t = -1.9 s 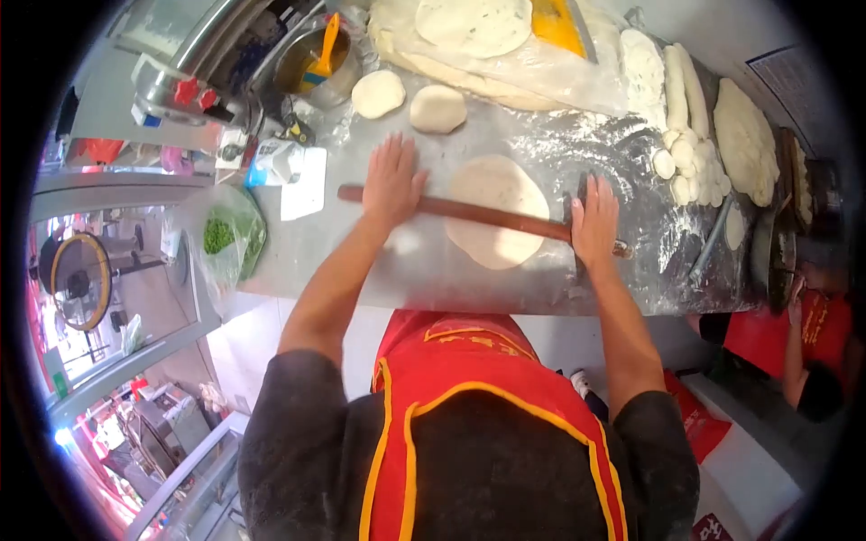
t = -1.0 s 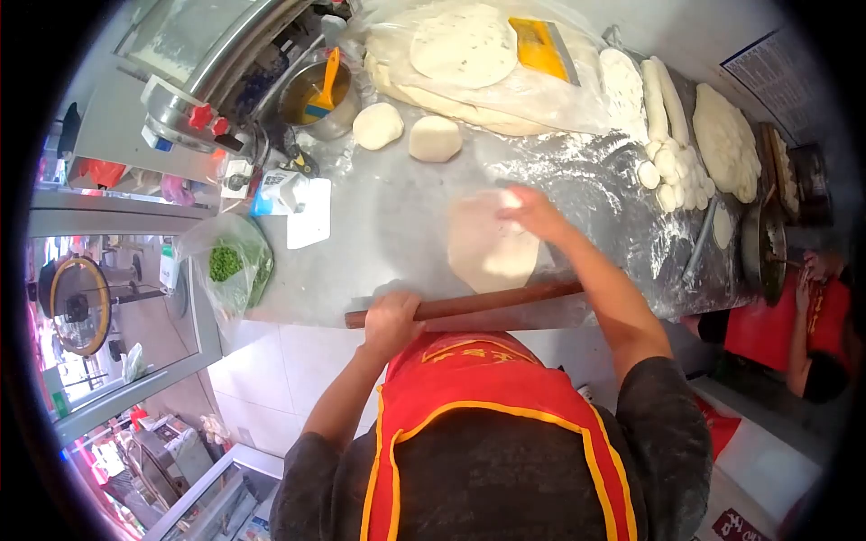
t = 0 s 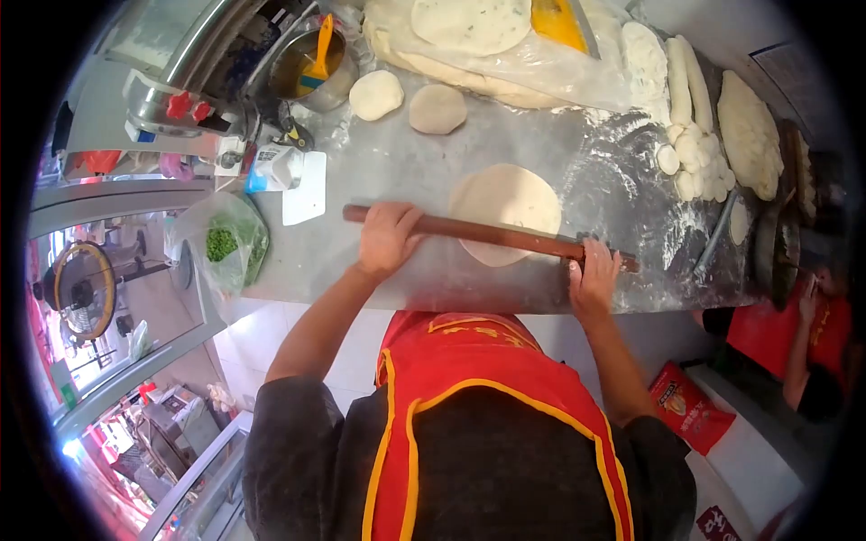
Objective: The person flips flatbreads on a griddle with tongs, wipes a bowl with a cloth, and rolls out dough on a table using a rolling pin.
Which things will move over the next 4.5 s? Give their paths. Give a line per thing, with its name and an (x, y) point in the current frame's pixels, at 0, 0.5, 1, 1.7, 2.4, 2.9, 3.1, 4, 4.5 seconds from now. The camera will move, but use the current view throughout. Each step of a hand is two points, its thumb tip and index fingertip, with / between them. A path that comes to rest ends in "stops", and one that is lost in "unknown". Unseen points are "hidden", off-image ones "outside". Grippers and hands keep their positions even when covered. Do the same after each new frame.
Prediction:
long wooden rolling pin: (492, 235) (508, 164) (496, 223) (449, 261) (456, 258) (510, 306) (460, 272) (492, 236) (501, 163)
large flat dough round with herb specks: (505, 214) (509, 187) (506, 204) (495, 214) (490, 205) (509, 216) (505, 215) (506, 210) (505, 190)
left hand: (418, 237)/(416, 210) (449, 121)/(435, 85) (432, 183)/(416, 150) (389, 346)/(376, 343) (398, 348)/(388, 349) (464, 367)/(451, 364) (436, 363)/(429, 367) (419, 248)/(409, 232) (439, 130)/(416, 96)
right hand: (573, 262)/(587, 241) (591, 164)/(612, 142) (581, 215)/(596, 193) (468, 219)/(459, 185) (459, 192)/(451, 157) (562, 269)/(555, 238) (472, 228)/(458, 200) (586, 244)/(587, 219) (591, 153)/(607, 125)

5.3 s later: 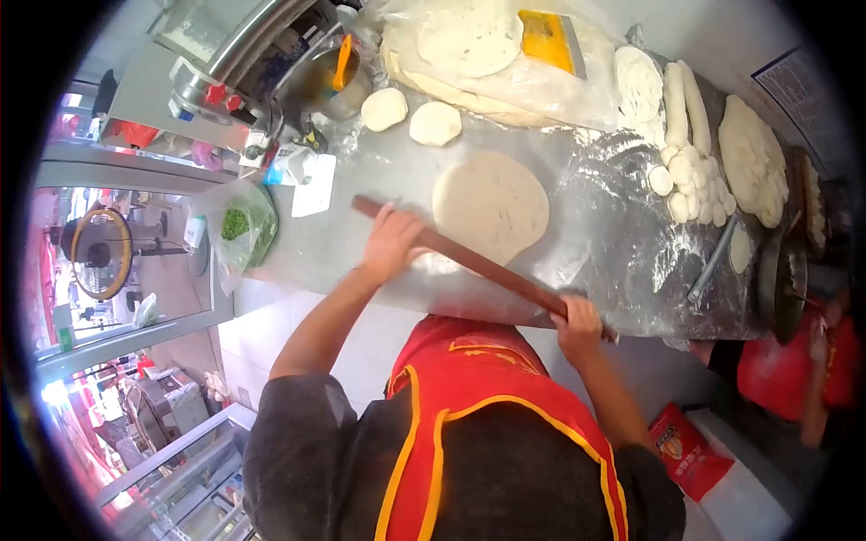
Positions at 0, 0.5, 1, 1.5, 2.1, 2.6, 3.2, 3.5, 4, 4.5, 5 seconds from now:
long wooden rolling pin: (484, 266) (563, 260) (554, 262) (528, 280) (433, 263) (443, 204) (438, 235) (433, 264) (555, 257) (576, 235) (576, 235)
large flat dough round with herb specks: (491, 207) (491, 207) (497, 210) (480, 221) (421, 231) (426, 225) (429, 221) (428, 221) (436, 219) (435, 221) (442, 216)
left hand: (427, 252)/(426, 220) (607, 208)/(606, 172) (478, 173)/(470, 152) (423, 212)/(416, 209) (362, 232)/(354, 203) (375, 160)/(365, 133) (362, 220)/(354, 192) (358, 253)/(346, 223) (376, 205)/(367, 203) (382, 230)/(387, 236) (387, 222)/(395, 220)
right hand: (556, 316)/(563, 299) (571, 367)/(582, 357) (546, 368)/(555, 367) (498, 385)/(505, 385) (510, 310)/(518, 300) (527, 185)/(543, 161) (517, 234)/(528, 208) (497, 274)/(505, 246) (576, 324)/(593, 315) (505, 233)/(513, 211) (461, 197)/(471, 202)

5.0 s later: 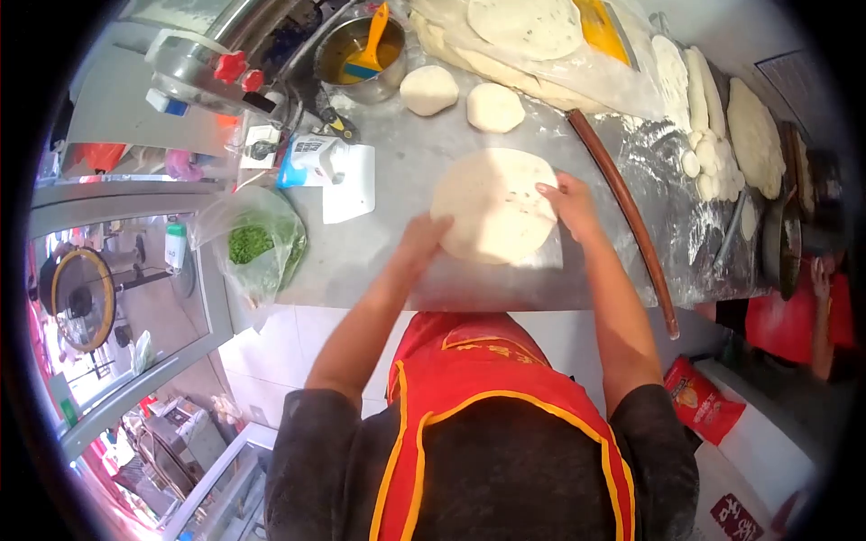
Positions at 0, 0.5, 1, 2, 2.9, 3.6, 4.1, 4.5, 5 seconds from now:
long wooden rolling pin: (633, 219) (634, 222) (598, 255) (566, 250) (506, 259) (531, 272) (534, 273) (447, 234) (408, 200)
large flat dough round with herb specks: (495, 206) (551, 223) (557, 225) (566, 214) (555, 213) (560, 219) (556, 217) stops
left hand: (460, 221)/(461, 217) (507, 214)/(499, 199) (555, 250)/(543, 212) (601, 209)/(601, 175) (443, 343)/(423, 341) (472, 358)/(450, 359) (476, 359)/(459, 357) (399, 314)/(385, 312) (379, 309)/(366, 310)
right hand: (537, 190)/(544, 194) (634, 247)/(645, 242) (611, 282)/(620, 264) (605, 343)/(612, 334) (538, 204)/(537, 173) (564, 213)/(562, 184) (577, 246)/(576, 217) (517, 159)/(521, 131) (592, 204)/(604, 200)

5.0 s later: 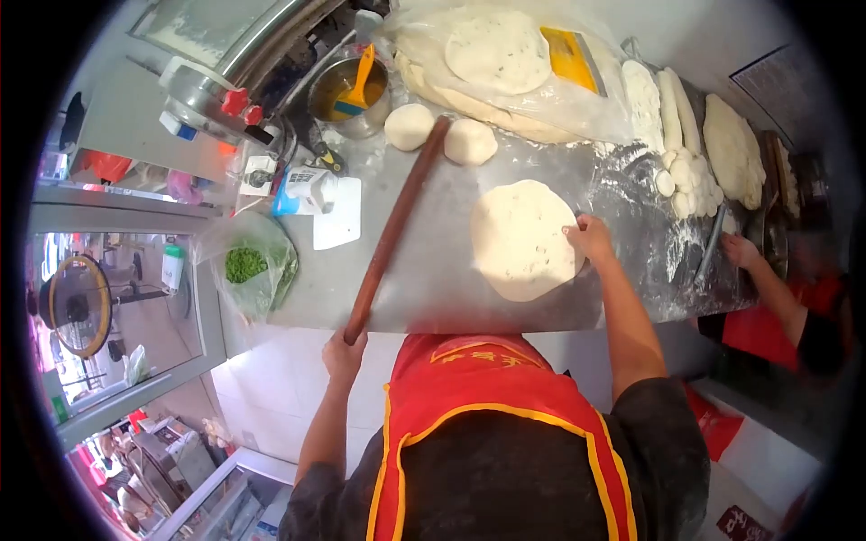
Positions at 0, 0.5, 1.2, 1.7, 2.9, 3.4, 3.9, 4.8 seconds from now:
long wooden rolling pin: (392, 230) (378, 222) (378, 222) (378, 222) (378, 222) (378, 222) (378, 222) (417, 230)
large flat dough round with herb specks: (526, 239) (459, 240) (488, 54) stops
smaller round piece of dough: (470, 142) (470, 142) (470, 142) (469, 141) (572, 202) (521, 231) (520, 231) (528, 235)
left hand: (364, 331)/(351, 332) (473, 265)/(471, 242) (511, 81)/(492, 62) (477, 133)/(466, 113) (476, 224)/(465, 201) (544, 233)/(542, 203) (501, 233)/(490, 203) (395, 279)/(384, 269)
right hand: (565, 228)/(577, 224) (473, 292)/(469, 284) (627, 190)/(639, 171) (590, 251)/(589, 221) (565, 200)/(580, 177) (566, 232)/(557, 228) (542, 221)/(545, 199) (518, 235)/(541, 205)

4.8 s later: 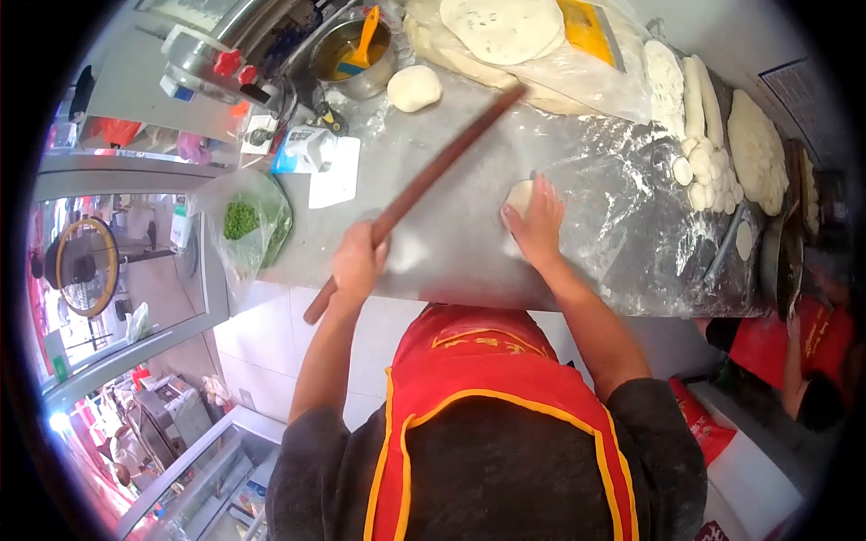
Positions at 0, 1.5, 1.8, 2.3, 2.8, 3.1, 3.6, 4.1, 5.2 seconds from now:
long wooden rolling pin: (413, 192) (509, 211) (510, 233) (498, 239) (510, 232) (510, 232) (517, 231) (523, 166) (510, 238)
smaller round piece of dough: (529, 207) (528, 194) (516, 220) (518, 214) (525, 221) (528, 223) (531, 219) (533, 187) (526, 206)
left hand: (384, 241)/(374, 230) (442, 223)/(446, 215) (448, 255)/(449, 242) (434, 267)/(437, 251) (445, 254)/(447, 239) (441, 244)/(445, 236) (446, 223)/(437, 194) (463, 118)/(449, 83) (446, 249)/(448, 235)
right hand: (517, 205)/(545, 176) (530, 177)/(536, 151) (489, 201)/(485, 191) (520, 204)/(536, 193) (543, 216)/(559, 212) (560, 239)/(572, 221) (585, 243)/(602, 217) (593, 141)/(610, 120) (513, 185)/(518, 172)

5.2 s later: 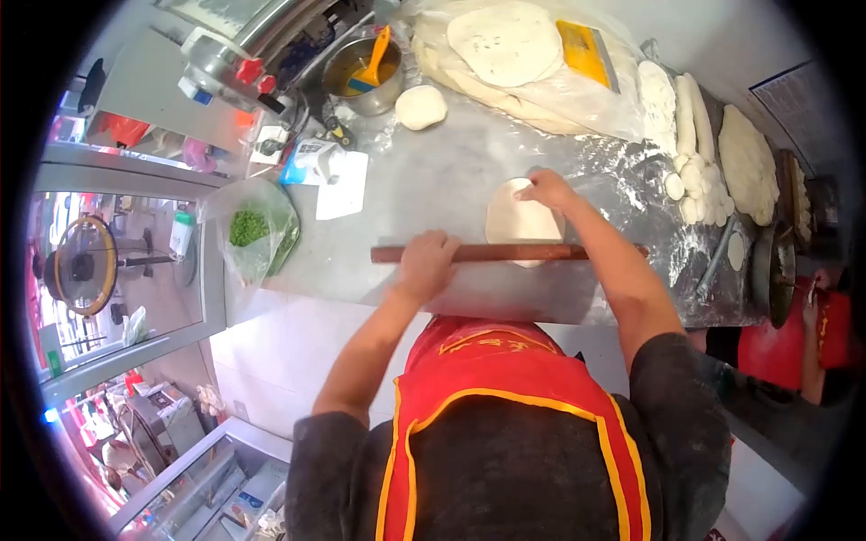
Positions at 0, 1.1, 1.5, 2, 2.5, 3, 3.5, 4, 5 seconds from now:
long wooden rolling pin: (510, 252) (533, 179) (516, 231) (519, 209) (521, 251) (539, 293) (521, 299) (491, 241) (478, 246)
smaller round piece of dough: (525, 222) (529, 213) (525, 223) (525, 215) (527, 224) (670, 205) (514, 218) (487, 227) (486, 217)
left hand: (450, 261)/(452, 248) (492, 129)/(480, 96) (455, 204)/(449, 177) (466, 165)/(450, 133) (449, 255)/(450, 239) (470, 297)/(472, 281) (456, 304)/(456, 289) (426, 239)/(419, 209) (419, 215)/(404, 185)
right hand: (513, 202)/(518, 190) (609, 169)/(627, 151) (592, 242)/(604, 220) (596, 204)/(611, 181) (542, 201)/(556, 190) (664, 200)/(666, 186) (518, 218)/(530, 196) (564, 265)/(578, 238) (557, 250)/(570, 226)

